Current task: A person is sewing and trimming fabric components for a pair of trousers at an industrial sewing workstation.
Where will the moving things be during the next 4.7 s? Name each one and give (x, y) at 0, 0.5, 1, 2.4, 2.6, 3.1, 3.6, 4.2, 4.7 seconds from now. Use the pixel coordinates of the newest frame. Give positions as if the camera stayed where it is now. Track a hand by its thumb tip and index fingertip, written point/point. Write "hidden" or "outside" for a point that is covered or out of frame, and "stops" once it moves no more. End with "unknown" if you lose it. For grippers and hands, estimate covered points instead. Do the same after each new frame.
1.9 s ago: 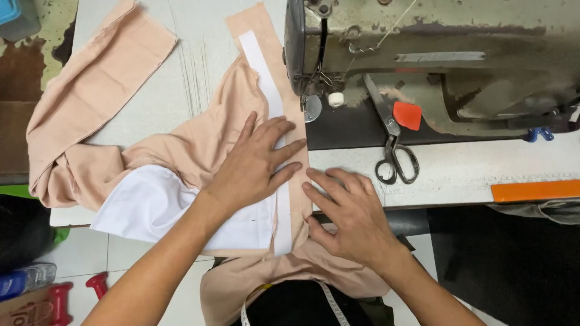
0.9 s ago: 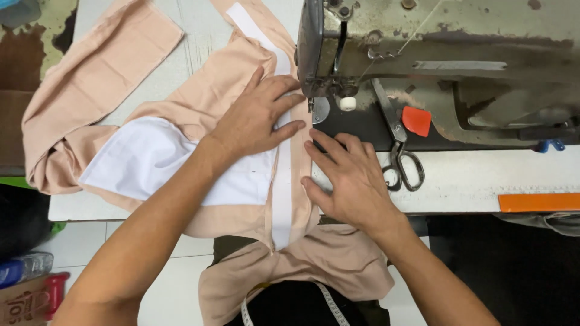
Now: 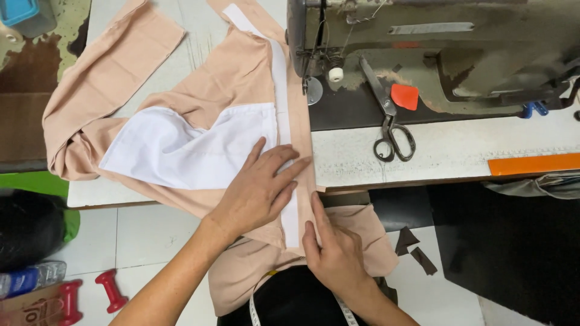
peach trouser panel with white pocket and waistband: (199, 131) (200, 127) (198, 122) (198, 107) (191, 105) (201, 108) (200, 104) (194, 102) (194, 93)
left hand: (294, 182)/(309, 159) (290, 186)/(312, 166) (303, 155)/(304, 127) (285, 204)/(292, 211) (328, 236)/(331, 240) (266, 265)/(272, 213) (304, 165)/(306, 138) (302, 163)/(309, 138) (300, 151)/(305, 125)
right hand: (310, 225)/(314, 195) (313, 185)/(308, 152) (309, 192)/(306, 159) (316, 196)/(326, 165) (314, 176)/(320, 140) (311, 208)/(325, 169) (313, 211)/(314, 172) (311, 207)/(312, 170) (297, 196)/(305, 160)

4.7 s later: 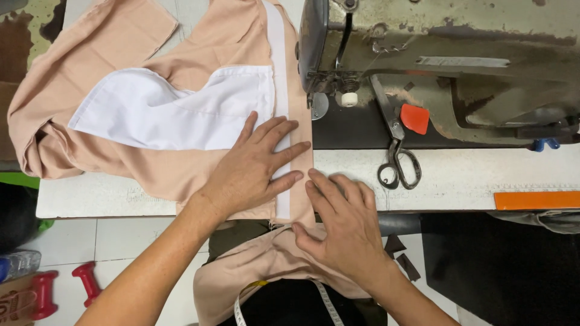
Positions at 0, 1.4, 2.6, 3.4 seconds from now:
peach trouser panel with white pocket and waistband: (186, 104) (178, 92) (176, 79) (177, 78)
left hand: (301, 174)/(308, 145) (292, 197)/(305, 179) (290, 167)/(304, 147) (288, 168)/(304, 152)
right hand: (295, 224)/(307, 186) (302, 218)/(305, 180) (300, 209)/(306, 162) (302, 205)/(306, 160)

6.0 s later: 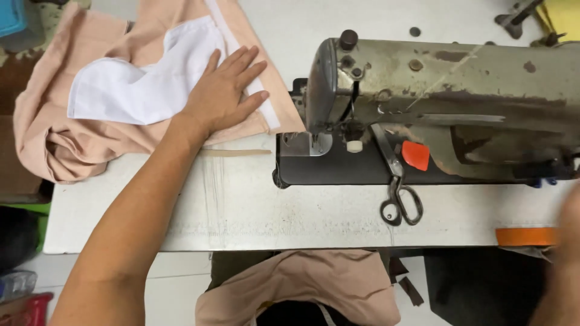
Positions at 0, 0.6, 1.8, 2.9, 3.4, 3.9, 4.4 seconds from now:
peach trouser panel with white pocket and waistband: (154, 91) (84, 150) (181, 267) (298, 315) (288, 306) stops
metal tailor's scissors: (396, 172) (342, 230) (401, 188) stops
left hand: (266, 94)/(264, 62) (187, 127)/(190, 113) (249, 311)/(257, 276) (168, 323)/outside (164, 315)/(181, 312) (287, 313)/(287, 305) (310, 273)/(311, 268)

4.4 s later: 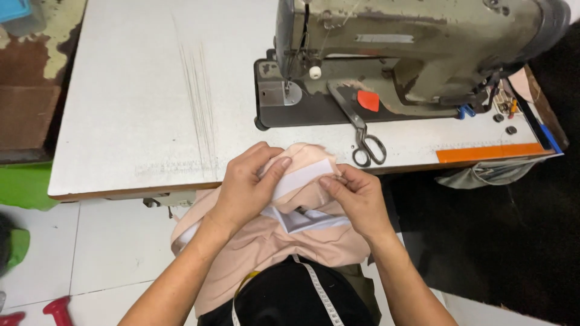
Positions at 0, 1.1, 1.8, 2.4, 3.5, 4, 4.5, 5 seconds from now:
peach trouser panel with white pocket and waistband: (276, 204) (222, 180) (213, 143) (229, 163) (229, 151) stops
metal tailor's scissors: (359, 125) (359, 125) (359, 125) (359, 125) (362, 138) (303, 157) (353, 93) (339, 70)
left hand: (288, 158)/(289, 157) (263, 104)/(248, 76) (278, 109)/(273, 91) (277, 113)/(274, 96) (276, 110)/(273, 93) (275, 110)/(272, 94) (278, 116)/(276, 98) (279, 116)/(279, 101)
right hand: (321, 182)/(320, 174) (283, 198)/(279, 196) (259, 201)/(259, 202) (318, 191)/(315, 177) (365, 162)/(373, 142) (311, 185)/(312, 171) (356, 133)/(357, 113) (305, 100)/(303, 93)

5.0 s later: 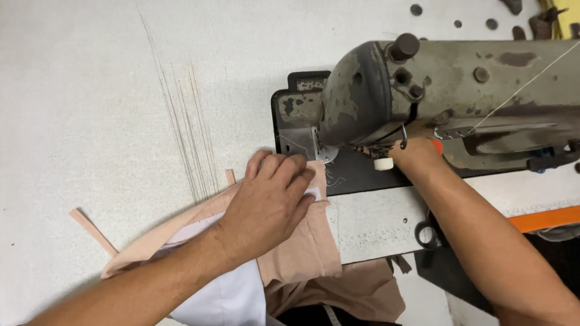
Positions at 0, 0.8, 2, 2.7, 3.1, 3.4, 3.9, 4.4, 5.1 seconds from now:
left hand: (312, 198)/(312, 174) (316, 203)/(307, 201) (315, 200)/(321, 184) (312, 203)/(316, 196) (312, 202)/(309, 197) (312, 201)/(309, 197) (313, 201)/(309, 197) (308, 189)/(305, 187) (318, 162)/(310, 166)
right hand: (352, 180)/(349, 170) (332, 208)/(326, 199) (324, 202)/(320, 203) (328, 200)/(323, 197) (326, 201)/(328, 201) (329, 201)/(328, 201) (324, 200)/(325, 201) (320, 217)/(321, 209) (329, 226)/(327, 212)

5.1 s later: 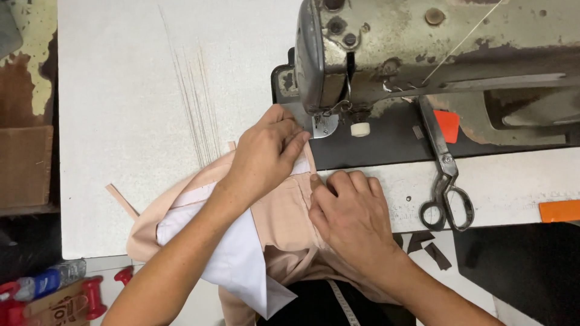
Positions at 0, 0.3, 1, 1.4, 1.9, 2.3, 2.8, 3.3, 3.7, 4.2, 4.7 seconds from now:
peach trouser panel with white pocket and waistband: (245, 226) (243, 224) (240, 224) (245, 215) (244, 215) (248, 212) (250, 219) stops
left hand: (305, 135)/(300, 140) (308, 135)/(303, 133) (304, 137)/(301, 133) (312, 138)/(310, 123) (313, 136)/(309, 120) (313, 137)/(309, 121) (301, 146)/(311, 138) (310, 166)/(315, 158) (309, 163)/(312, 157) (307, 164)/(314, 154) (308, 167)/(314, 159)
right hand: (315, 198)/(314, 185) (315, 197)/(313, 181) (314, 198)/(312, 181) (318, 185)/(317, 168) (319, 182)/(317, 163) (320, 183)/(319, 164) (322, 183)/(320, 164) (331, 189)/(329, 165) (323, 159)/(319, 154) (318, 173)/(317, 162) (323, 198)/(320, 178)

